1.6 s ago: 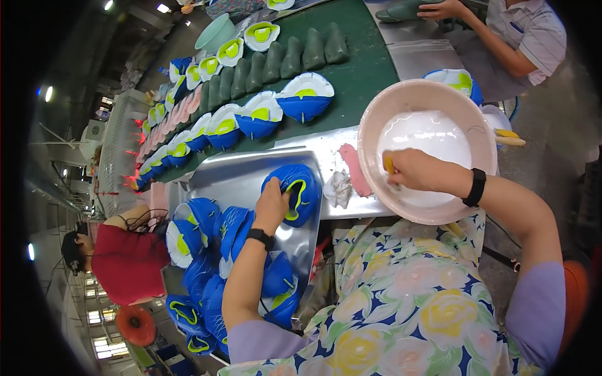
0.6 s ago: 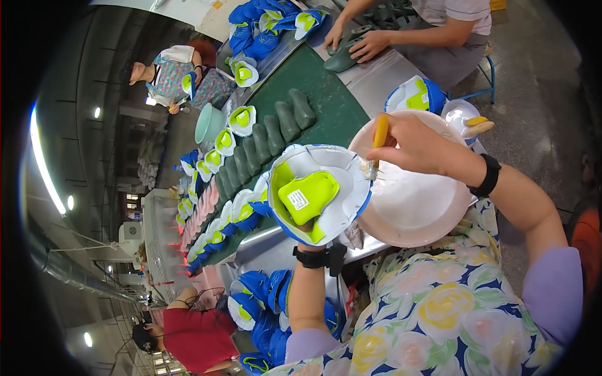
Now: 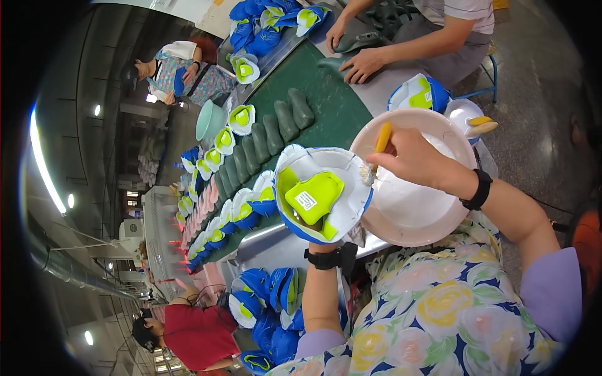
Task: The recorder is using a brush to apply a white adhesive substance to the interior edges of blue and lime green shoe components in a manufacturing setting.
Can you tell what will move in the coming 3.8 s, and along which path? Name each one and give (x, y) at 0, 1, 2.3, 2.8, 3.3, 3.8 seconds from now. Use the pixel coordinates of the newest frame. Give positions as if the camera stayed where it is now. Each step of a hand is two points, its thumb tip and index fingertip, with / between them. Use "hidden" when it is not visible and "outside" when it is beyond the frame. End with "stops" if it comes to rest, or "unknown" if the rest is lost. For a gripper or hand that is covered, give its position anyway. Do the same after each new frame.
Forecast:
yellow-handled glue brush: (378, 150) (382, 170) (378, 146) (375, 135) (418, 139) (437, 152)
blue and lime shoe upper: (324, 193) (306, 183) (375, 196) (378, 192) (319, 153) (309, 153)
left hand: (317, 191)/(330, 174) (304, 183)/(320, 169) (329, 186)/(345, 166) (335, 186)/(346, 163) (315, 178)/(306, 168) (313, 187)/(300, 175)
right hand: (370, 162)/(379, 149) (376, 173)/(380, 169) (386, 154)/(384, 146) (379, 149)/(378, 135) (414, 145)/(417, 137) (437, 150)/(437, 144)

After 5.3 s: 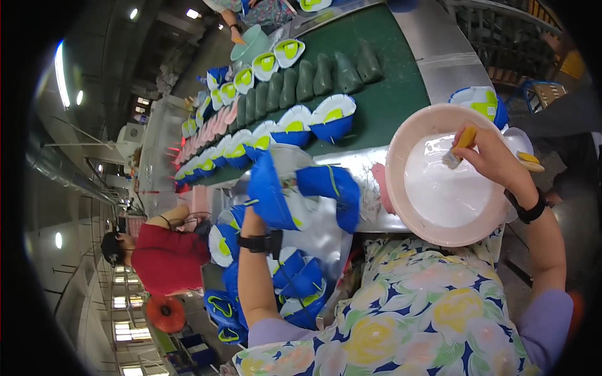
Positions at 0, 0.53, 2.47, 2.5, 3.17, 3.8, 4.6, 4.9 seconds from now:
yellow-handled glue brush: (460, 148) (435, 156) (447, 149) (448, 146) (432, 130) (441, 157) (473, 163) (468, 170)
blue and lime shoe upper: (277, 188) (246, 209) (566, 157) (567, 160) (526, 189) (527, 205) (331, 98) (300, 116)
blue and lime shoe upper: (333, 193) (273, 190) (265, 207) stops
left hand: (261, 188)/(257, 173) (226, 196)/(222, 183) (335, 129)/(356, 124) (335, 129)/(356, 124) (376, 151)/(398, 151) (355, 152)/(379, 147) (338, 131)/(336, 118) (338, 126)/(329, 112)
right hand: (456, 153)/(461, 146) (433, 165)/(437, 158) (440, 158)/(445, 143) (441, 157)/(446, 142) (428, 143)/(432, 131) (442, 169)/(441, 159) (471, 165)/(475, 159) (467, 172)/(468, 165)

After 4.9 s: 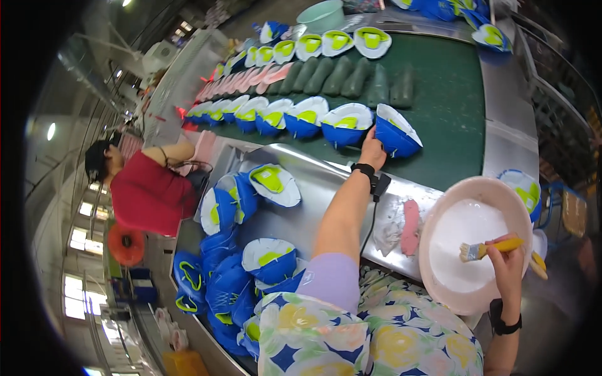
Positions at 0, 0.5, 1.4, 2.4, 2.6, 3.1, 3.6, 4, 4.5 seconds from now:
yellow-handled glue brush: (491, 248) (481, 243) (432, 246) (507, 212) (492, 219) (486, 232) (473, 238) (464, 239) (490, 228)
blue and lime shoe upper: (397, 132) (355, 132) stops
blue and lime shoe upper: (275, 184) (275, 184) (294, 203) (421, 210) (424, 199) (435, 197) hidden hidden hidden
left hand: (381, 141)/(379, 123) (272, 244)/(271, 230) (324, 231)/(323, 212) (396, 207)/(405, 195) (406, 206)/(415, 194) (412, 188)/(422, 176) unknown
right hand: (490, 250)/(494, 244) (474, 249)/(474, 246) (432, 254)/(435, 243) (499, 219)/(506, 213) (490, 217)/(493, 213) (479, 235)/(485, 222) (468, 248)/(467, 239) (459, 248)/(461, 243) (483, 236)/(485, 227)

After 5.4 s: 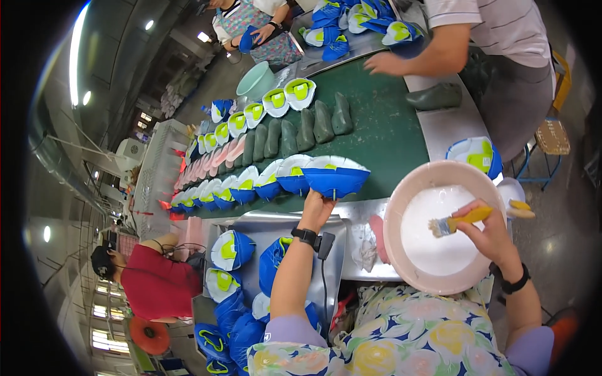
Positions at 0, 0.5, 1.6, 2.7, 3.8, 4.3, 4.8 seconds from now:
yellow-handled glue brush: (460, 221) (463, 222) (462, 207) (441, 208) (458, 202) (460, 210) (473, 196)
blue and lime shoe upper: (335, 177) (306, 176) stops
blue and lime shoe upper: (275, 265) (275, 265) (290, 234) (401, 196) (426, 241) (416, 231) (372, 180)
left hand: (322, 181)/(327, 174) (304, 185)/(297, 173) (260, 219)/(272, 208) (371, 188)/(373, 170) (374, 204)/(393, 197) (362, 194)/(386, 190) (344, 189)/(344, 173)
right hand: (459, 227)/(461, 218) (463, 227)/(463, 219) (461, 215)/(464, 206) (438, 207)/(440, 203) (453, 211)/(455, 199) (455, 220)/(455, 211) (470, 201)/(473, 197)

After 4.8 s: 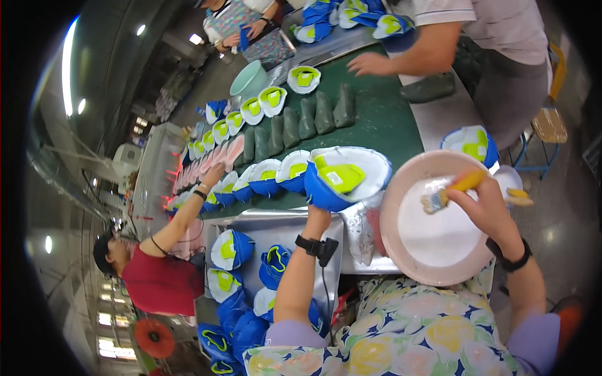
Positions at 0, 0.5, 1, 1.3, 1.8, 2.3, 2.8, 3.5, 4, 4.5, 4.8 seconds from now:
yellow-handled glue brush: (453, 191) (464, 209) (432, 198) (425, 233) (445, 169) (441, 194) (454, 192) (447, 194) (454, 214) (471, 186) (474, 206)
blue and lime shoe upper: (346, 178) (340, 159) (323, 160) stops
blue and lime shoe upper: (275, 265) (275, 265) (286, 266) (292, 233) (392, 221) (401, 192) (403, 232) (424, 239) (401, 227) (374, 177) (360, 148)
left hand: (328, 187)/(328, 170) (330, 179)/(325, 166) (283, 264)/(275, 257) (279, 228)/(281, 218) (331, 196)/(332, 180) (356, 182)/(350, 162) (352, 190)/(372, 178) (364, 206)/(386, 192) (357, 197)/(372, 188) (341, 187)/(346, 177) (354, 159)/(352, 151)
right hand: (450, 196)/(455, 192) (466, 210)/(467, 202) (427, 204)/(431, 200) (430, 243)/(428, 233) (443, 182)/(448, 171) (437, 192)/(439, 191) (449, 206)/(450, 192) (443, 202)/(445, 191) (454, 221)/(450, 214) (465, 191)/(467, 184) (475, 206)/(477, 200)

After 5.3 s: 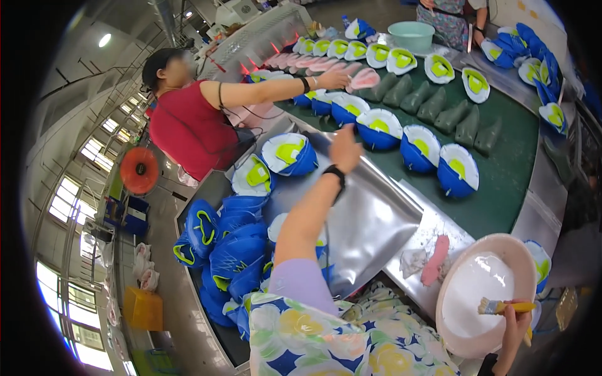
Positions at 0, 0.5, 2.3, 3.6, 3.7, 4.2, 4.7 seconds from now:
yellow-handled glue brush: (506, 306) (497, 309) (466, 290) (532, 297) (533, 295) (509, 292) (527, 316)
blue and lime shoe upper: (289, 154) (282, 172) (330, 189) (468, 265) (473, 260) (480, 242) (473, 300)
blue and lime shoe upper: hidden hidden (365, 197) (422, 311) (422, 311) (422, 311) hidden
left hand: (357, 145)/(350, 127) (310, 178)/(299, 171) (310, 173)/(318, 160) (464, 213)/(473, 197) (464, 221)/(473, 205) (471, 235)/(482, 219) (483, 238)/(492, 242)
right hand: (509, 308)/(513, 302) (499, 308)/(505, 304) (455, 302)/(461, 295) (519, 303)/(528, 294) (522, 298)/(530, 292) (510, 290)/(505, 287) (517, 319)/(528, 314)

